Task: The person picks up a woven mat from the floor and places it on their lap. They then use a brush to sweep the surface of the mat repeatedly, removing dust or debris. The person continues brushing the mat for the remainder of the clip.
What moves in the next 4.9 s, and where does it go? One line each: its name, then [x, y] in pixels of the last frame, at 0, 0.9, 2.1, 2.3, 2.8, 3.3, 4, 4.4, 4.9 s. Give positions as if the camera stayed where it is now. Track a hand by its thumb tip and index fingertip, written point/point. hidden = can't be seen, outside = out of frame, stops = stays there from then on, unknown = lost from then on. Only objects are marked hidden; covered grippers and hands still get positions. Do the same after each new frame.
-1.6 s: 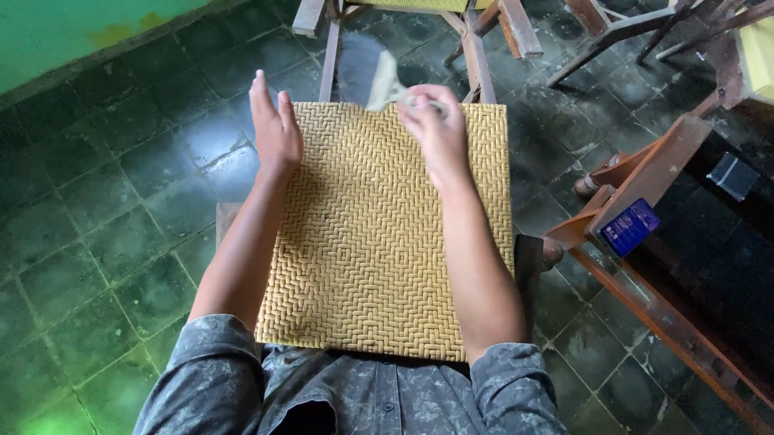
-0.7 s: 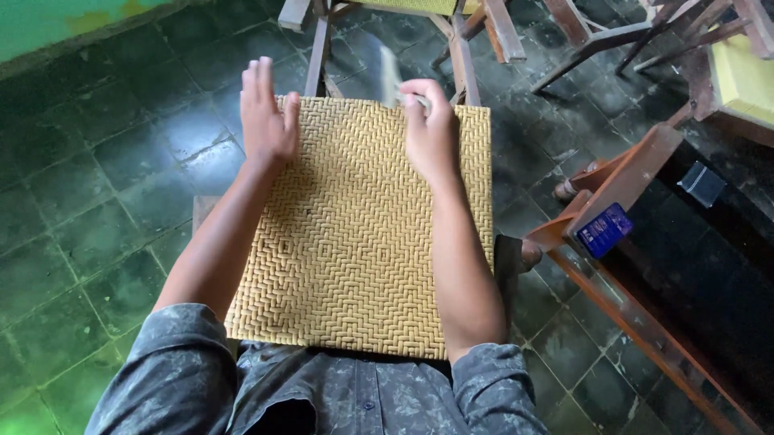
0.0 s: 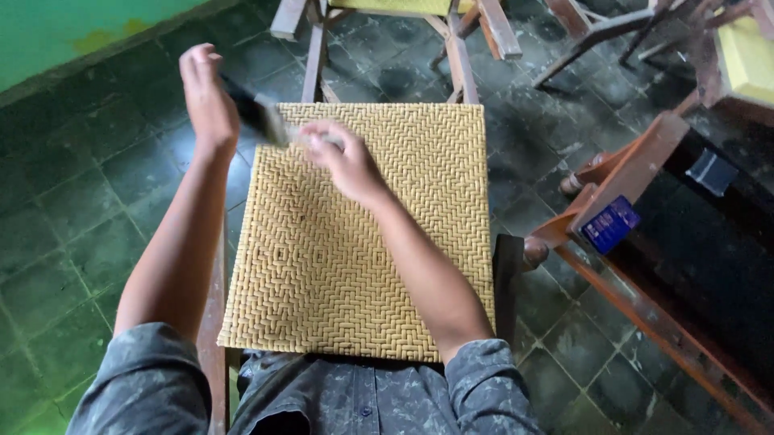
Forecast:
wide paintbrush with pale handle and black bristles: [278, 127] [527, 96] [511, 130] [423, 146] [430, 92] [345, 149] [438, 136] [376, 109] [352, 132]
left hand: [196, 55]/[215, 50] [433, 142]/[441, 114] [296, 113]/[284, 100] [290, 114]/[280, 99] [284, 112]/[281, 102] stops
right hand: [312, 140]/[300, 138] [557, 117]/[547, 102] [533, 138]/[518, 129] [433, 149]/[419, 147] [452, 112]/[443, 110] [376, 159]/[370, 166] [445, 162]/[442, 155] [414, 130]/[416, 132] [383, 141]/[382, 138]

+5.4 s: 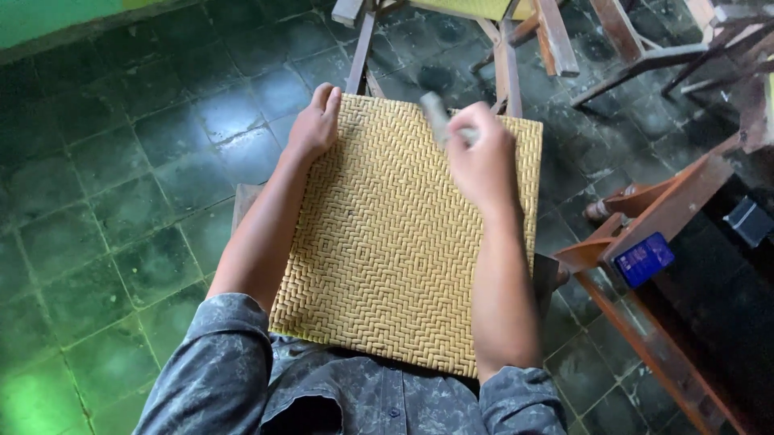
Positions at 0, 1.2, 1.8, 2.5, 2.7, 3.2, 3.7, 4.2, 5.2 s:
wide paintbrush with pale handle and black bristles: [437, 118] [388, 102] [338, 196] [523, 142] [532, 134] [371, 123] [506, 136] [497, 121] [462, 129]
left hand: [340, 87]/[335, 87] [275, 53]/[300, 70] [394, 113]/[392, 99] [399, 133]/[394, 96] [371, 118]/[360, 85] [323, 117]/[327, 79] [364, 124]/[351, 92] [363, 120]/[351, 89] [356, 121]/[349, 92]
right hand: [457, 135]/[449, 129] [419, 123]/[421, 125] [352, 202]/[347, 208] [546, 169]/[533, 180] [556, 156]/[535, 165] [408, 149]/[399, 157] [548, 137]/[529, 138] [507, 132]/[510, 113] [469, 130]/[465, 131]

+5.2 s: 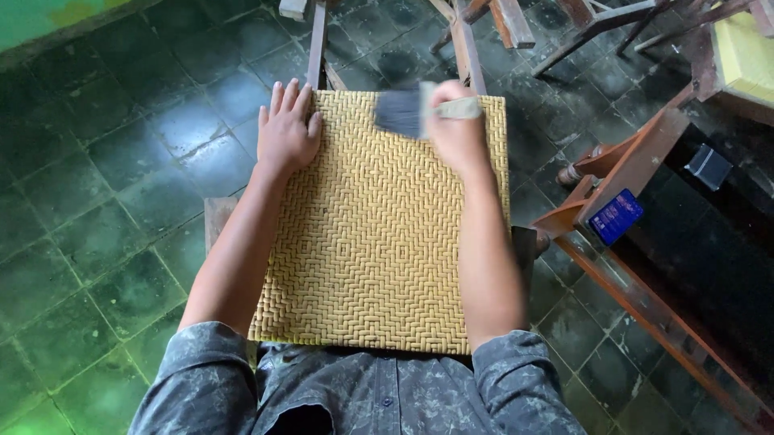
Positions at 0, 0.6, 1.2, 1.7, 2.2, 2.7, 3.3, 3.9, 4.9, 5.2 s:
wide paintbrush with pale handle and black bristles: [426, 110] [459, 110] [368, 71] [329, 70] [341, 73] [345, 73] [326, 168] [571, 94] [580, 354] [547, 205]
left hand: [319, 115]/[308, 86] [274, 80]/[278, 78] [245, 96]/[274, 98] [168, 56]/[209, 38] [247, 51]/[260, 34] [279, 55]/[284, 34] [276, 42]/[294, 28] [372, 123]/[358, 87] stops
right hand: [433, 110]/[429, 111] [454, 112]/[450, 109] [369, 83]/[361, 95] [330, 95]/[330, 103] [340, 94]/[341, 98] [348, 95]/[343, 97] [335, 162]/[334, 159] [570, 106]/[563, 105] [631, 354]/[606, 376] [561, 211]/[557, 223]

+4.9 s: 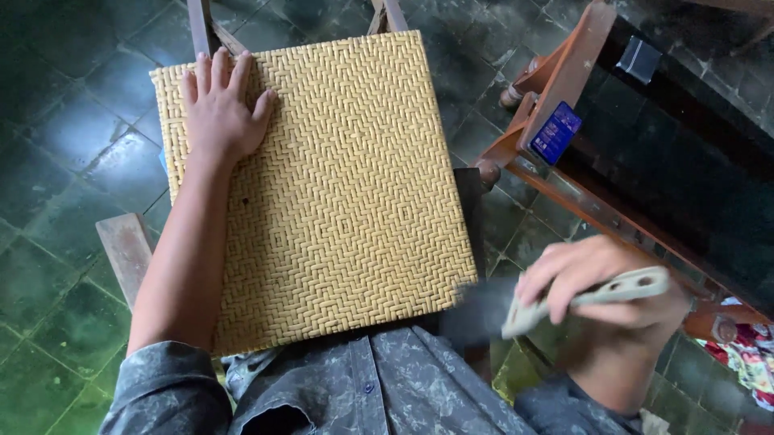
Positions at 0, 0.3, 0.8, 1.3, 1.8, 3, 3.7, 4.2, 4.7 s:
square yellow woven mat: [317, 187] [320, 188] [315, 187] [311, 195] [321, 194] [316, 147] [326, 219] [319, 231] [319, 228]
wide paintbrush with pale handle and black bristles: [526, 312] [476, 154] [475, 251] [551, 306] [494, 323] [491, 80] [509, 150] [344, 176] [400, 60]
left hand: [273, 89]/[248, 52] [273, 91]/[249, 53] [272, 92]/[247, 54] [273, 94]/[237, 48] [282, 86]/[238, 68] [152, 95]/[100, 139] [194, 249]/[172, 249] [242, 145]/[217, 110] [246, 151]/[219, 110]
right hand: [573, 305]/[555, 326] [491, 157]/[489, 172] [493, 241]/[496, 261] [580, 300]/[585, 301] [469, 324]/[503, 365] [479, 74]/[474, 84] [493, 98]/[498, 104] [364, 116]/[359, 112] [414, 82]/[416, 81]

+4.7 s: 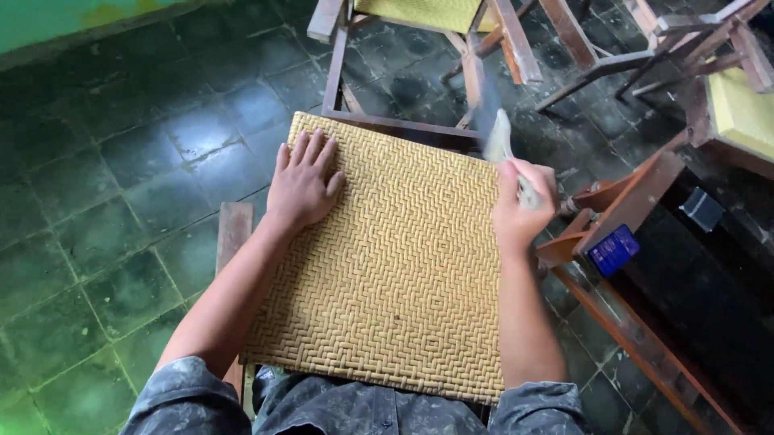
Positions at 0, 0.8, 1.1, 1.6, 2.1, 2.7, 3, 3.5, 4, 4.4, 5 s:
wide paintbrush with pale handle and black bristles: [499, 143] [482, 155] [475, 160] [464, 162] [507, 150] [459, 169] [508, 150] [454, 167] [413, 188] [470, 153] [475, 147]
left hand: [345, 177]/[335, 141] [397, 192]/[388, 149] [421, 202]/[419, 166] [362, 142]/[331, 111] [379, 166]/[363, 129] [383, 177]/[377, 145] [319, 138]/[291, 110] [375, 170]/[365, 139] [320, 133]/[298, 102] [370, 171]/[367, 137] [299, 131]/[282, 98]
right hand: [506, 161]/[508, 161] [500, 169]/[501, 172] [495, 172]/[494, 172] [500, 179]/[499, 176] [511, 170]/[509, 171] [484, 176]/[480, 174] [518, 169]/[516, 169] [478, 179]/[475, 174] [454, 187]/[447, 180] [479, 176]/[476, 166] [477, 175]/[474, 169]

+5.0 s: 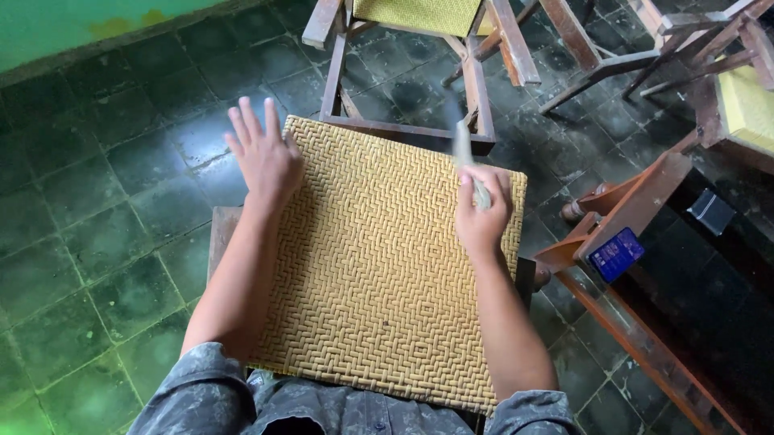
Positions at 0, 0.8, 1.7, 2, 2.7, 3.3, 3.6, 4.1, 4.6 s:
wide paintbrush with pale handle and black bristles: [463, 150] [421, 147] [369, 159] [409, 129] [365, 162] [343, 166] [407, 119] [416, 170] [424, 167]
left hand: [290, 136]/[273, 104] [279, 134]/[258, 110] [292, 135]/[275, 129] [301, 133]/[278, 102] [271, 127]/[255, 114] [278, 119]/[258, 90] [336, 143]/[323, 108] [325, 146]/[311, 118] [294, 131]/[276, 124]
right hand: [466, 178]/[462, 172] [445, 167]/[443, 163] [405, 153]/[401, 146] [420, 147]/[418, 141] [393, 160]/[389, 154] [371, 164]/[370, 157] [420, 137]/[418, 132] [448, 169]/[443, 162] [457, 165]/[459, 160]

